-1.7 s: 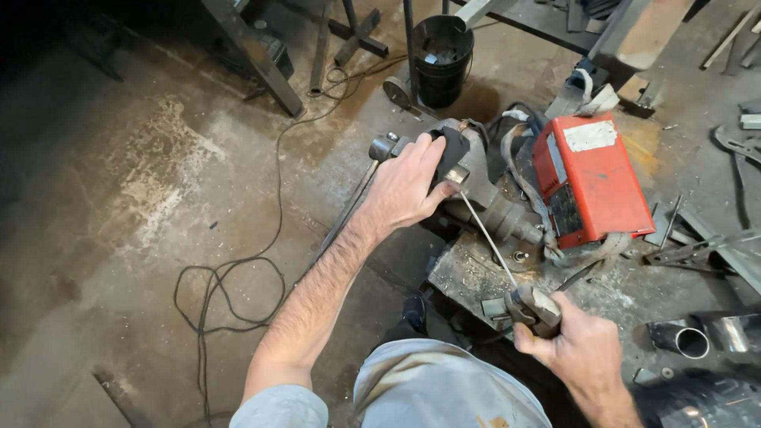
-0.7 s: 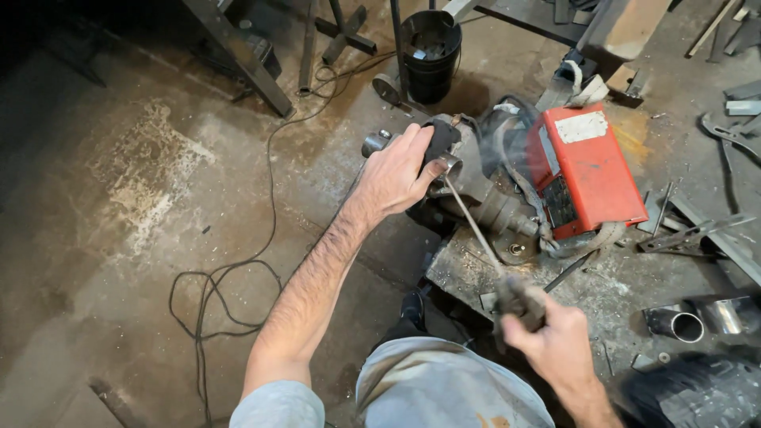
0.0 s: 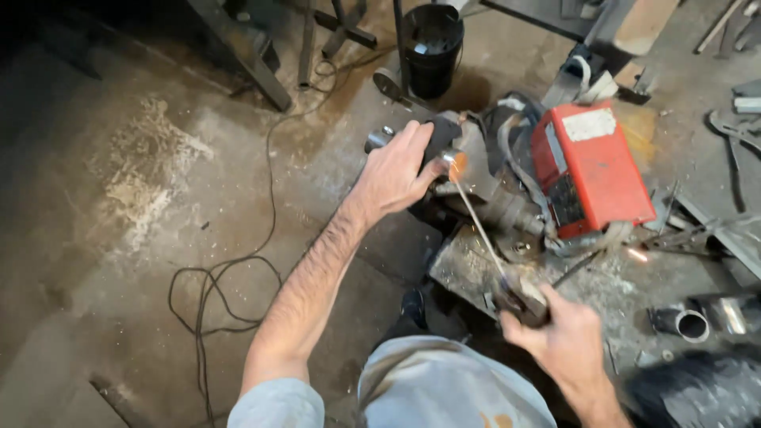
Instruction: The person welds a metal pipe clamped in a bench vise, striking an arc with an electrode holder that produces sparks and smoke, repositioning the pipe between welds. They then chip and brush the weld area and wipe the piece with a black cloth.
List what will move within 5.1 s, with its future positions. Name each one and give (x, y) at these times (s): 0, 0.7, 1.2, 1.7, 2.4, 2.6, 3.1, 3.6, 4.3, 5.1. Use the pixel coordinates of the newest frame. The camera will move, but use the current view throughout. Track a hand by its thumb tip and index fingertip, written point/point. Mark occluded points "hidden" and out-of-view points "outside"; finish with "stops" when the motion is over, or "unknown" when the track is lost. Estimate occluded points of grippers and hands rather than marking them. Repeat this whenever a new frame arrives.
electrode holder with welding rod: (523, 301) (524, 302) (533, 288) (541, 285) (600, 358) (638, 413) (566, 386) (556, 376) (555, 378) (565, 378)
black cloth: (441, 133) (440, 136) (436, 135) (436, 136) (440, 139) (442, 140) (444, 128) (438, 124) (422, 132) (418, 138)
left hand: (449, 160)/(431, 124) (448, 164)/(428, 130) (447, 164)/(428, 129) (446, 165)/(426, 127) (446, 164)/(430, 128) (444, 166)/(431, 129) (444, 151)/(426, 105) (434, 153)/(419, 103) (409, 152)/(410, 120) (411, 157)/(408, 139)
right hand: (521, 309)/(526, 284) (522, 307)/(517, 291) (522, 300)/(522, 274) (532, 295)/(526, 283) (598, 374)/(585, 349) outside/(600, 397) (566, 408)/(542, 385) (549, 388)/(537, 372) (550, 392)/(537, 379) (561, 392)/(547, 379)

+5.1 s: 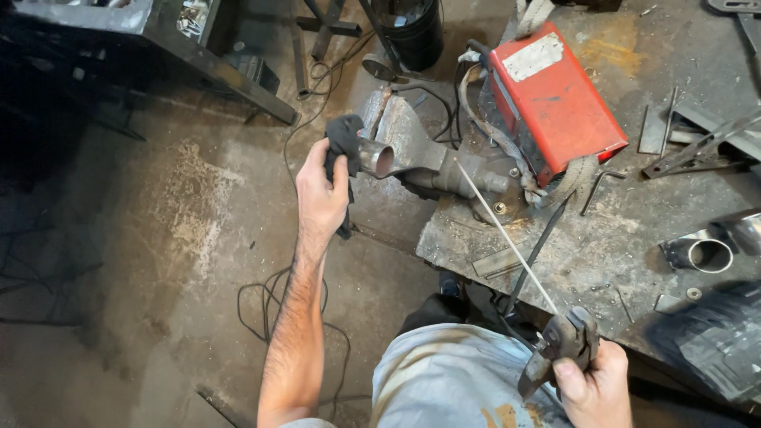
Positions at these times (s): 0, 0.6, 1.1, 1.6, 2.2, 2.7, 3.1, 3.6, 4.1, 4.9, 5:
electrode holder with welding rod: (566, 342) (569, 339) (572, 336) (579, 332) (575, 330) (522, 309) (539, 311) (541, 315) (523, 315) (466, 282) (463, 280)
black cloth: (344, 138) (352, 137) (358, 148) (335, 153) (348, 163) (343, 163) (356, 144) (347, 151) (340, 162) stops
left hand: (342, 158)/(336, 142) (355, 157)/(337, 139) (361, 166)/(347, 155) (338, 164)/(330, 158) (354, 171)/(346, 168) (350, 177)/(334, 169) (362, 168)/(344, 153) (357, 160)/(344, 160) (346, 166)/(343, 169) (338, 166)/(331, 164) (339, 165)/(332, 163)
right hand: (557, 359)/(552, 346) (561, 357)/(554, 346) (565, 355)/(557, 342) (576, 355)/(565, 335) (567, 349)/(559, 336) (512, 324)/(514, 319) (533, 325)/(529, 328) (537, 331)/(536, 329) (515, 330)/(519, 319) (456, 305)/(481, 270) (454, 302)/(480, 269)

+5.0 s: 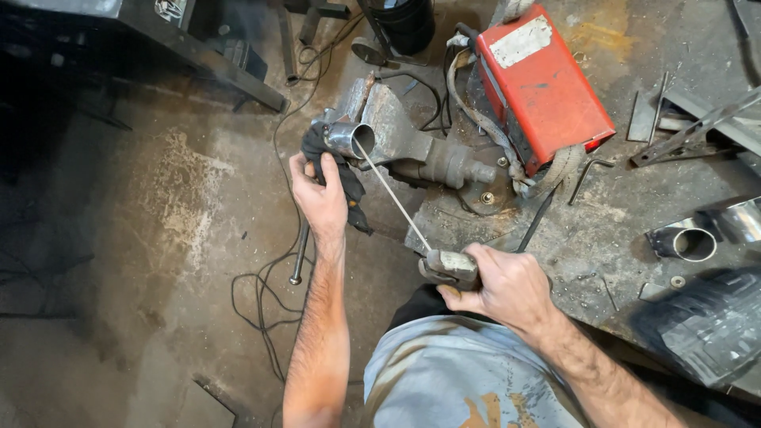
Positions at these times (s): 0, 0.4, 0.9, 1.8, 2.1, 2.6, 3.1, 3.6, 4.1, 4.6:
electrode holder with welding rod: (451, 269) (447, 257) (451, 248) (454, 245) (463, 237) (474, 224) (467, 223) (579, 287) (597, 308) (601, 314)
short steel pipe: (352, 140) (353, 138) (355, 141) (358, 142) (360, 142) (360, 141) (364, 143) (364, 144) (364, 147) (340, 155)
black cloth: (321, 151) (323, 147) (324, 149) (325, 147) (326, 147) (328, 147) (328, 149) (330, 151) (333, 156) (311, 167)
left hand: (325, 154)/(318, 153) (327, 153)/(321, 156) (329, 156)/(323, 157) (334, 156)/(327, 157) (336, 156)/(328, 156) (338, 157)/(329, 156) (337, 157)/(329, 155) (340, 160)/(332, 150) (341, 164)/(337, 154) (318, 173)/(316, 156)
right hand: (442, 291)/(468, 258) (439, 279)/(468, 249) (444, 267)/(468, 239) (444, 266)/(465, 236) (453, 259)/(458, 229) (464, 244)/(461, 212) (457, 246)/(454, 201) (558, 309)/(556, 281) (591, 330)/(585, 305) (596, 332)/(585, 309)

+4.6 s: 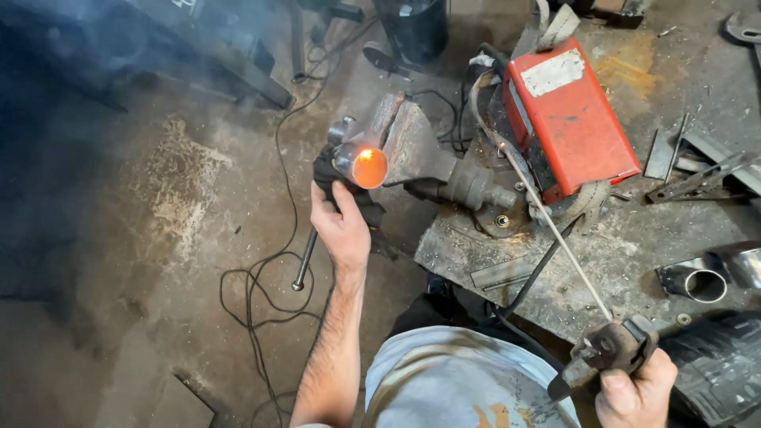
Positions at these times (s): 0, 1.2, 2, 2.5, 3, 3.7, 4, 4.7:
electrode holder with welding rod: (614, 350) (614, 347) (613, 354) (610, 351) (607, 350) (612, 355) (618, 357) (581, 353)
short steel pipe: (361, 164) (374, 140) (381, 160) (381, 158) (385, 159) (389, 157) (389, 144) (377, 149)
black cloth: (331, 174) (335, 143) (345, 162) (345, 152) (349, 137) (356, 146) (359, 162) (345, 156)
left hand: (337, 181)/(337, 163) (345, 154)/(342, 144) (352, 173)/(345, 161) (350, 168)/(332, 153) (345, 175)/(355, 138) (363, 153)/(349, 146) (367, 145)/(358, 139) (349, 147)/(333, 144)
right hand: (609, 368)/(595, 341) (612, 370)/(596, 342) (611, 376)/(595, 345) (609, 376)/(593, 344) (606, 377)/(590, 343) (610, 381)/(590, 347) (617, 384)/(596, 349) (579, 374)/(567, 348)

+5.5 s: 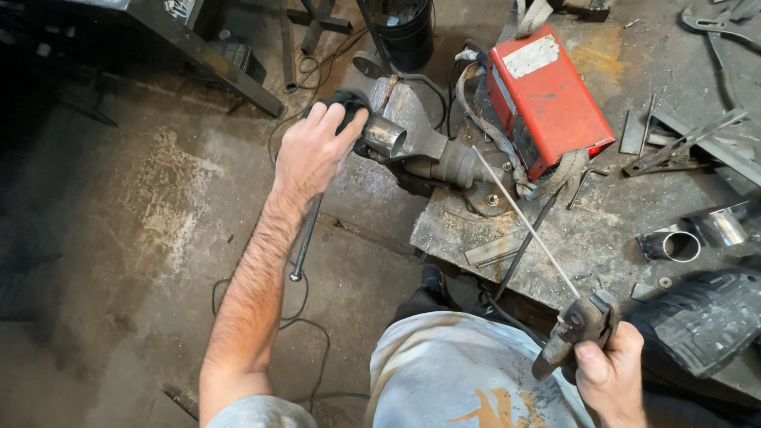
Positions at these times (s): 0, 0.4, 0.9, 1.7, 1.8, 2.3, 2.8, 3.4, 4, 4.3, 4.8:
electrode holder with welding rod: (584, 327) (587, 326) (530, 315) (473, 288) (474, 289) (461, 274) (457, 267) (463, 263) (461, 256) (470, 256) (480, 248)
short steel pipe: (384, 136) (383, 139) (371, 140) (369, 147) (374, 150) stops
black cloth: (350, 106) (356, 105) (332, 134) (334, 149) stops
left hand: (348, 135)/(359, 106) (343, 144)/(362, 116) (343, 153)/(339, 134) (348, 164)/(339, 147) (348, 165)/(340, 147) (348, 168)/(340, 151) (347, 170)/(339, 151) (350, 172)/(342, 152) stops
right hand: (581, 342)/(568, 327) (587, 345)/(570, 326) (516, 332)/(518, 314) (462, 315)/(486, 272) (461, 314)/(485, 269) (445, 297)/(475, 260) (440, 295)/(481, 258) (448, 296)/(504, 244) (447, 289)/(501, 240) (455, 287)/(508, 235) (464, 279)/(519, 223)

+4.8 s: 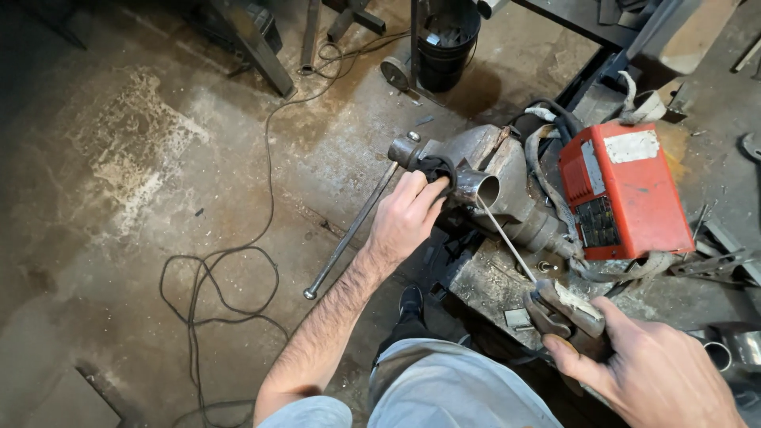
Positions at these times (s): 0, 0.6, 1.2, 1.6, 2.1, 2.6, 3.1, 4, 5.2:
electrode holder with welding rod: (566, 317) (573, 312) (576, 313) (583, 316) (595, 309) (589, 315) (603, 316) (603, 313) (672, 396)
short steel pipe: (477, 189) (474, 190) (475, 189) (475, 191) (477, 192) (477, 194) (477, 199) (488, 196) (525, 230)
black cloth: (438, 171) (437, 172) (438, 171) (441, 171) (445, 175) (447, 175) (454, 178) (469, 179) (499, 215)
left hand: (441, 203)/(444, 179) (440, 203)/(442, 179) (437, 205)/(440, 180) (439, 202)/(444, 184) (443, 194)/(432, 170) (453, 197)/(441, 166) (464, 215)/(456, 172) (467, 232)/(481, 166) (491, 273)/(521, 191)
right hand: (554, 349)/(607, 300) (562, 341)/(596, 302) (561, 341)/(592, 304) (575, 340)/(599, 307) (577, 338)/(595, 316) (569, 341)/(590, 309) (587, 341)/(596, 328) (591, 337)/(596, 332) outside/(663, 396)

